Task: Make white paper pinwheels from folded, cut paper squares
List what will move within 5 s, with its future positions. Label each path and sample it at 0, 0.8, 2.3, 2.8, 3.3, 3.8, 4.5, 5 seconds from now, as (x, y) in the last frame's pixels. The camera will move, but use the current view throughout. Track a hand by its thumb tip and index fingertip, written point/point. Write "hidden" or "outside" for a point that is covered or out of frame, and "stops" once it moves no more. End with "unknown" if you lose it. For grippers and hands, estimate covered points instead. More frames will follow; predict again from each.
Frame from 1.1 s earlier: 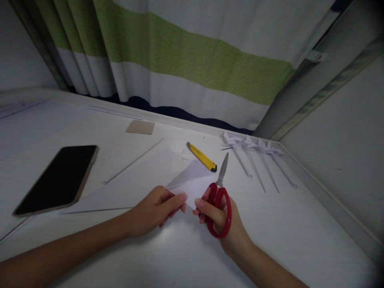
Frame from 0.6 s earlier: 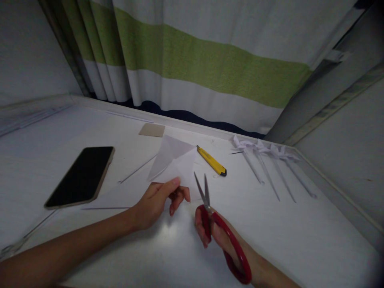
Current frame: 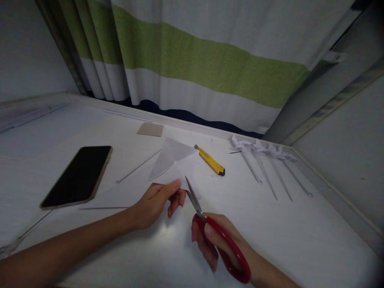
creased white paper square: (174, 164) (175, 164) (180, 170) stops
left hand: (181, 180)/(177, 211) (182, 181)/(176, 213) (187, 187)/(179, 219) (185, 186)/(179, 219) (185, 185)/(178, 217) (185, 187)/(177, 218) (183, 187)/(175, 218) (185, 189)/(174, 217)
right hand: (203, 227)/(194, 244) (202, 225)/(198, 245) (201, 222)/(200, 242) (199, 223)/(199, 244) (199, 224)/(200, 246) (197, 223)/(202, 245) stops

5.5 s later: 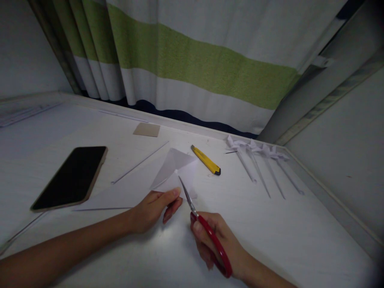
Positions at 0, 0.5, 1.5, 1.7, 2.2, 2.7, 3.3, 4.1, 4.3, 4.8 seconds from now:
red-handled scissors: (201, 222) (200, 223) (221, 201) (218, 203) (213, 207) (200, 228) (200, 224) stops
creased white paper square: (175, 170) (169, 159) (196, 194) (196, 185) (183, 174) (168, 162) (172, 166) (173, 166) stops
left hand: (181, 190)/(170, 216) (175, 178)/(165, 204) unknown
right hand: (191, 224)/(197, 243) (188, 225)/(196, 238) (203, 202)/(207, 200) (199, 204)/(202, 203) (204, 204)/(203, 216) (191, 230)/(185, 239) (191, 226)/(188, 241) (193, 224)/(193, 242) stops

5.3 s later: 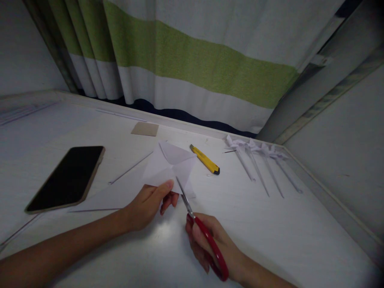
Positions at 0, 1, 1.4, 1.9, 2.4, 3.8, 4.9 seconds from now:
red-handled scissors: (197, 224) (198, 225) (199, 224) (198, 224) (210, 186) (211, 194) (211, 194)
creased white paper square: (171, 166) (173, 170) (174, 172) (174, 170) (161, 138) (175, 181) (174, 200)
left hand: (174, 180)/(171, 208) (175, 185)/(171, 215) (176, 187)/(173, 215) (176, 185)/(171, 214) (164, 151)/(166, 156) (172, 184)/(177, 182) (169, 200)/(176, 201)
right hand: (190, 225)/(191, 241) (191, 226)/(191, 241) (190, 226)/(192, 243) (188, 226)/(195, 245) (210, 195)/(210, 187) (185, 187)/(179, 185) (189, 161)/(188, 162)

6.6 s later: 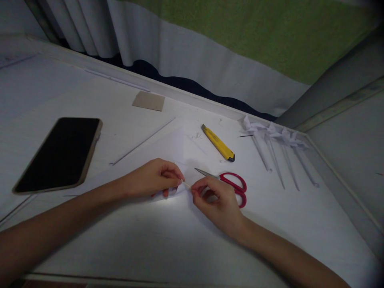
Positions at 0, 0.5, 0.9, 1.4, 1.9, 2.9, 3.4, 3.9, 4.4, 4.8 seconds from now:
left hand: (182, 184)/(183, 185) (182, 184)/(185, 185) (182, 184)/(187, 185) (184, 182)/(187, 184) (185, 181)/(187, 183) (183, 181)/(188, 183) (183, 181)/(187, 184) (183, 181)/(187, 185) (183, 181)/(187, 184) (189, 190)/(188, 185)
right hand: (196, 194)/(191, 193) (194, 197)/(187, 194) (190, 198)/(183, 195) (187, 195)/(186, 188) (188, 193)/(187, 187) (188, 192)/(187, 186) (188, 191)/(186, 186) (187, 192)/(186, 187) (186, 191)/(185, 185) (191, 191)/(193, 182)

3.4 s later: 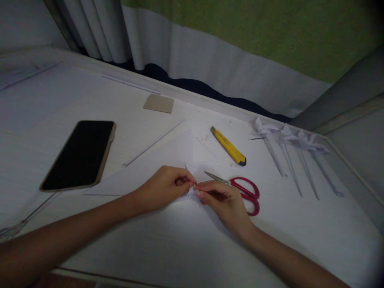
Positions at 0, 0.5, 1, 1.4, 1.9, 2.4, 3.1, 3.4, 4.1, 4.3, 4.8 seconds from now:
creased white paper square: (192, 192) (192, 193) (191, 193) (196, 194) (198, 195) (199, 198) (197, 201) (197, 201) (198, 202) (197, 205) (193, 216)
small metal pin: (195, 187) (194, 188) (194, 187) (198, 188) hidden hidden hidden hidden (205, 192) (203, 198) (201, 207)
left hand: (193, 185)/(197, 188) (193, 185)/(197, 189) (193, 185)/(197, 188) (200, 195)/(199, 189) (199, 198)/(197, 193) (196, 198)/(196, 196) (197, 202)/(196, 194) (196, 205)/(197, 195) (196, 205)/(194, 197) (197, 205)/(194, 196) (193, 214)/(196, 207)
right hand: (198, 196)/(197, 191) (197, 197)/(197, 192) (197, 195)/(196, 189) (201, 196)/(204, 186) (219, 189)/(212, 181) (214, 196)/(209, 193) (205, 199)/(215, 191) (203, 201)/(214, 192) (211, 199)/(211, 197) (208, 205)/(204, 195) (208, 228)/(201, 226)

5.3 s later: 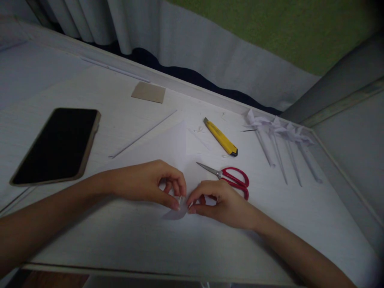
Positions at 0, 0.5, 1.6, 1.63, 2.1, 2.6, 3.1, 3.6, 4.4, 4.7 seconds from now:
creased white paper square: (181, 205) (183, 202) (182, 201) (182, 201) (183, 201) (183, 200) (183, 200) (182, 200) (182, 196) (180, 198)
small metal pin: (190, 206) (189, 194) (188, 192) (188, 192) (188, 192) (188, 191) (188, 190) (189, 193) (194, 186) (194, 186)
left hand: (179, 210)/(184, 202) (182, 212)/(186, 203) (184, 209)/(188, 191) (184, 209)/(188, 190) (185, 208)/(188, 192) (184, 208)/(189, 191) (185, 208)/(191, 192) (186, 205)/(189, 197) (180, 209)/(184, 199) (168, 214)/(177, 197)
right hand: (191, 213)/(187, 207) (192, 198)/(187, 196) (192, 195)/(187, 192) (192, 196)/(187, 192) (193, 195)/(188, 191) (191, 195)/(188, 191) (193, 195)/(191, 190) (195, 195)/(189, 192) (197, 189)/(198, 185) (198, 189)/(198, 186)

